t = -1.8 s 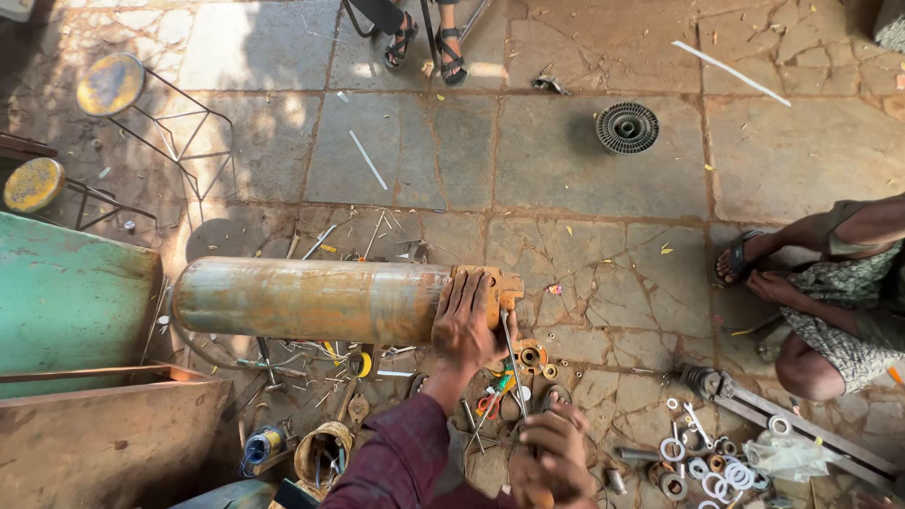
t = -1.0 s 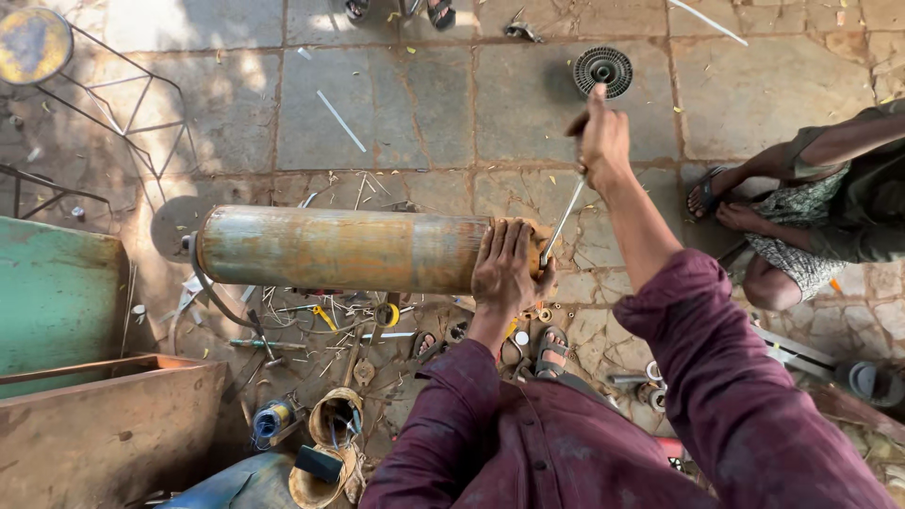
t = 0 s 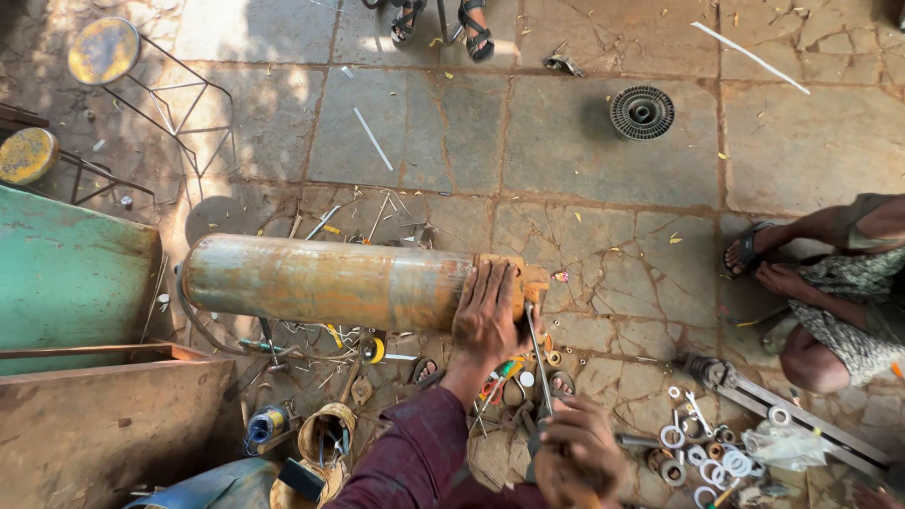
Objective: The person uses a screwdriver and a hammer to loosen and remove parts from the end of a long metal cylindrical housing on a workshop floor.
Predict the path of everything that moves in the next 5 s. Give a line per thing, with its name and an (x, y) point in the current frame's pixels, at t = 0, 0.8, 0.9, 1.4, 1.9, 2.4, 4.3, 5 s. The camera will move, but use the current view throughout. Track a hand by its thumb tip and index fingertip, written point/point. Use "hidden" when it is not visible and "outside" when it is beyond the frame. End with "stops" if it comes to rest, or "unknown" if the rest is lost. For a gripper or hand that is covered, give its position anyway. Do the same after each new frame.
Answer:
long rusty metal cylindrical housing: (361, 286) (362, 284) (359, 284) (361, 293) (359, 288) (348, 279) (354, 315) (360, 302)
long screwdriver with orange-brown handle: (546, 392) (591, 278) (590, 307) (550, 389) (529, 414) (522, 386) (560, 383) (571, 307)
left hand: (532, 306)/(507, 263) (537, 334)/(515, 284) (535, 338)/(511, 285) (533, 330)/(509, 277) (530, 328)/(512, 283) (534, 341)/(516, 288) (512, 372)/(510, 326) (523, 378)/(516, 330)
right hand: (564, 471)/(573, 446) (651, 169)/(615, 217) (669, 240)/(623, 281) (602, 432)/(576, 445) (559, 447)/(538, 458) (543, 452)/(580, 429) (592, 321)/(566, 341) (612, 255)/(594, 275)

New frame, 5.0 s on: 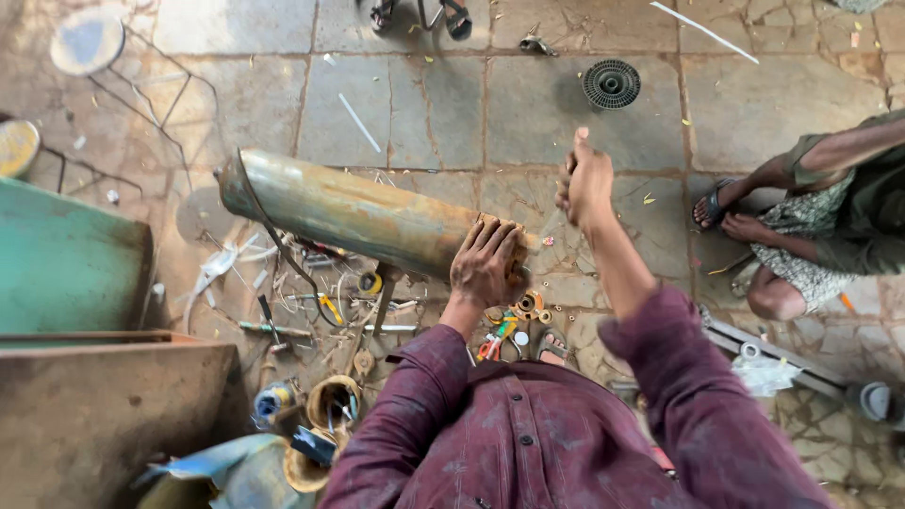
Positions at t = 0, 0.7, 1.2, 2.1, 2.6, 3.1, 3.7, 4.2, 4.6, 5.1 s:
long rusty metal cylindrical housing: (375, 222) (378, 232) (383, 241) (366, 232) (365, 235) (371, 238) (375, 235) (378, 242) (374, 236) (364, 242)
long screwdriver with orange-brown handle: (559, 212) (554, 299) (563, 275) (561, 196) (529, 310) (562, 256) (560, 275) (564, 244) (544, 269) (549, 297)
left hand: (524, 277)/(514, 236) (528, 287)/(517, 244) (527, 276)/(515, 234) (526, 262)/(513, 227) (518, 261)/(507, 226) (526, 267)/(509, 224) (520, 266)/(511, 227) (533, 273)/(514, 228) (524, 261)/(514, 227) (511, 245)/(507, 204)
right hand: (587, 159)/(574, 181) (580, 303)/(562, 310) (596, 244)/(574, 248) (592, 140)/(581, 170) (549, 346)/(544, 347) (588, 197)/(572, 229) (575, 257)/(564, 272) (572, 184)/(576, 184) (545, 235)/(551, 227) (576, 321)/(569, 333)

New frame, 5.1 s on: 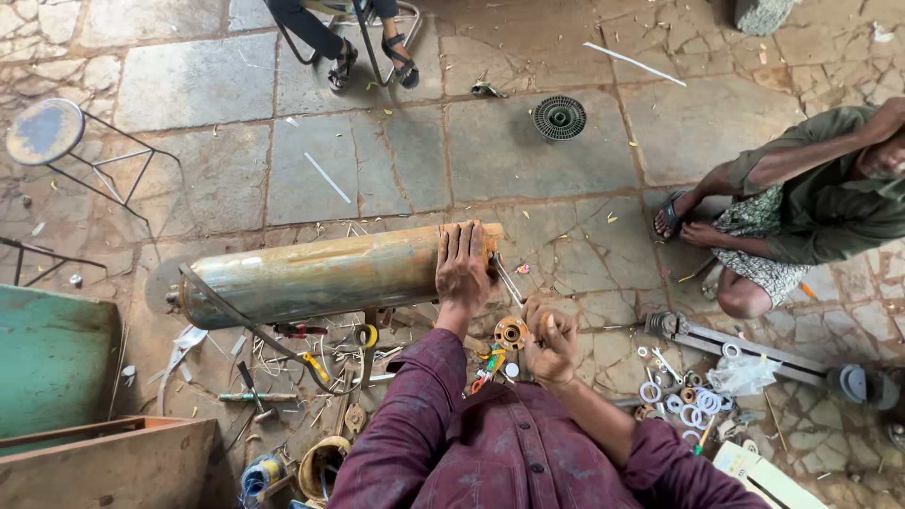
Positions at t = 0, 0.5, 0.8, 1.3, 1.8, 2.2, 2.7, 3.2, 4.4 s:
long rusty metal cylindrical housing: (339, 276) (345, 275) (348, 274) (327, 266) (332, 286) (350, 278) (348, 261) (319, 252) (338, 289)
long screwdriver with orange-brown handle: (522, 301) (510, 316) (515, 304) (496, 186) (516, 301) (516, 292) (541, 289) (524, 183) (507, 194)
left hand: (481, 258)/(471, 221) (485, 290)/(480, 237) (452, 235)/(443, 228) (451, 230)/(443, 227) (448, 228)/(441, 226) (443, 226)/(429, 219) (439, 219)/(426, 212) (434, 229)/(428, 214) (474, 318)/(489, 305)
right hand: (549, 320)/(545, 332) (503, 375)/(522, 368) (522, 358)/(532, 357) (504, 112)/(496, 145) (542, 314)/(543, 331) (522, 347)/(549, 346) (559, 330)/(571, 335) (536, 84)/(528, 100) (513, 114)/(498, 153)

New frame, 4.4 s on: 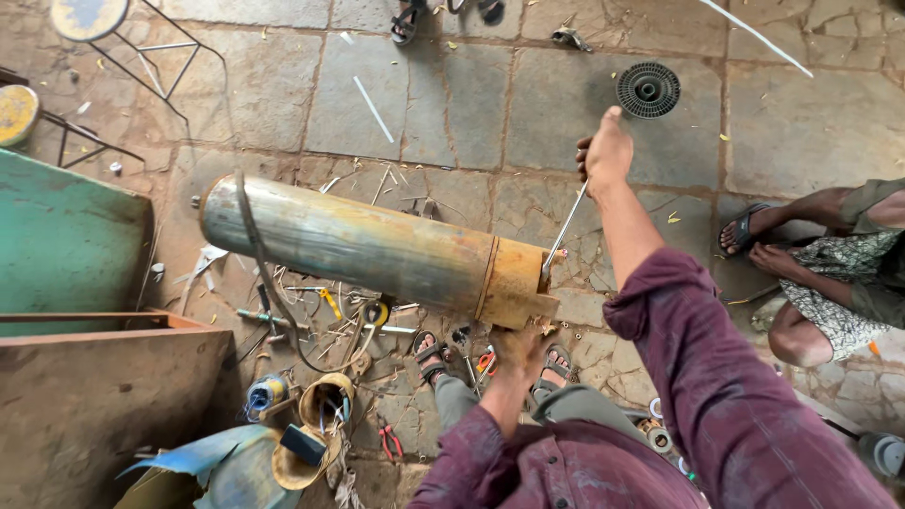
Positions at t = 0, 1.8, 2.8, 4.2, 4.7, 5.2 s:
long rusty metal cylindrical housing: (375, 250) (374, 268) (378, 256) (393, 261) (393, 269) (389, 240)
long screwdriver with orange-brown handle: (580, 198) (609, 312) (575, 310) (617, 312) (576, 348) (605, 320)
left hand: (506, 315)/(524, 305) (413, 223)/(408, 195) (529, 250)/(525, 239) (530, 272)/(528, 265) (536, 281)/(534, 267) (542, 267)/(542, 254)
right hand: (616, 108)/(584, 149) (666, 331)/(646, 354) (604, 330)/(584, 346) (684, 300)/(653, 324) (574, 368)/(580, 382) (616, 338)/(629, 324)

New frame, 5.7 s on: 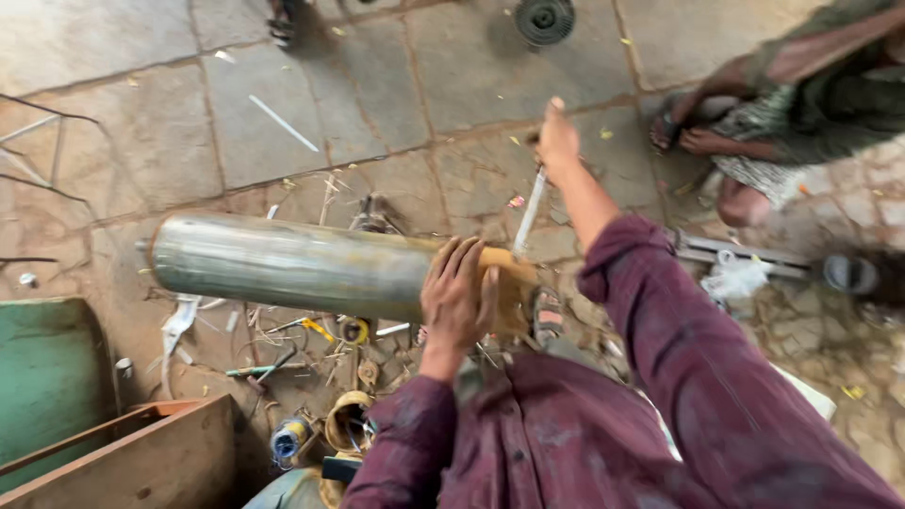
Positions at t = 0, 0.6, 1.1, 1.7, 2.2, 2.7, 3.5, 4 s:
long rusty metal cylindrical housing: (342, 273) (358, 323) (363, 320) (364, 317) (350, 315) (347, 319) (357, 320) (339, 324)
long screwdriver with orange-brown handle: (539, 187) (591, 342) (555, 234) (556, 258) (562, 361) (565, 297) (579, 325) hidden
left hand: (496, 266)/(479, 238) (529, 308)/(494, 264) (527, 305)/(497, 265) (532, 303)/(496, 264) (520, 286)/(485, 251) (524, 278)/(484, 241) (522, 254)/(479, 225) (534, 270)/(492, 238)
right hand: (559, 108)/(540, 144) (645, 348)/(610, 353) (578, 156)/(567, 185) (553, 172)/(552, 208) (567, 361)/(564, 362) (575, 282)/(574, 285) (637, 388)/(609, 357) (599, 129)/(580, 138)

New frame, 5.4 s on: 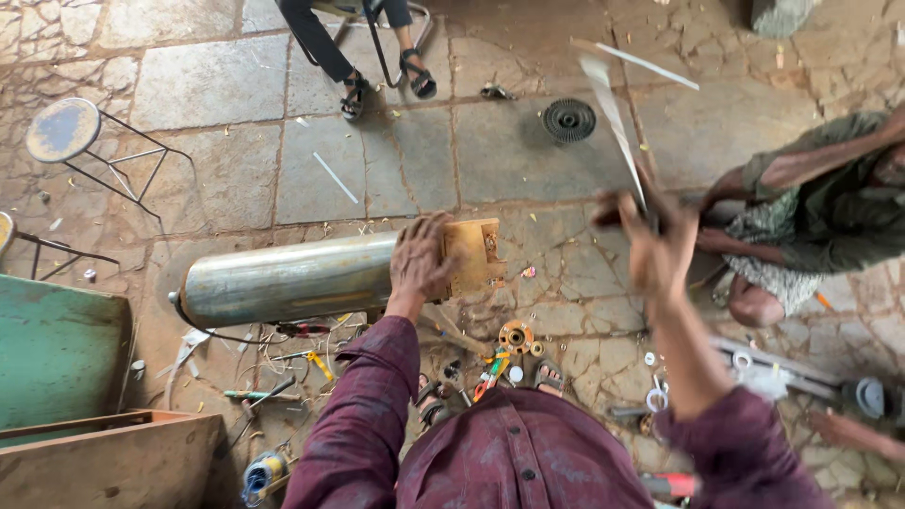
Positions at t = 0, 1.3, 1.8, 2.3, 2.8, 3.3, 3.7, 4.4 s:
long screwdriver with orange-brown handle: (626, 156) (518, 309) (516, 308) (559, 322) (511, 315) (504, 319) (549, 355) (510, 322)
left hand: (460, 245)/(445, 211) (471, 285)/(488, 231) (472, 284)/(488, 230) (480, 278)/(495, 232) (477, 288)/(487, 239) (479, 290)/(487, 245) (484, 291)/(498, 248) (486, 298)/(490, 254)
right hand: (626, 190)/(625, 159) (516, 306)/(505, 305) (515, 311)/(507, 319) (554, 308)/(555, 338) (511, 302)/(512, 325) (501, 308)/(501, 326) (537, 346)/(543, 367) (503, 308)/(503, 330)

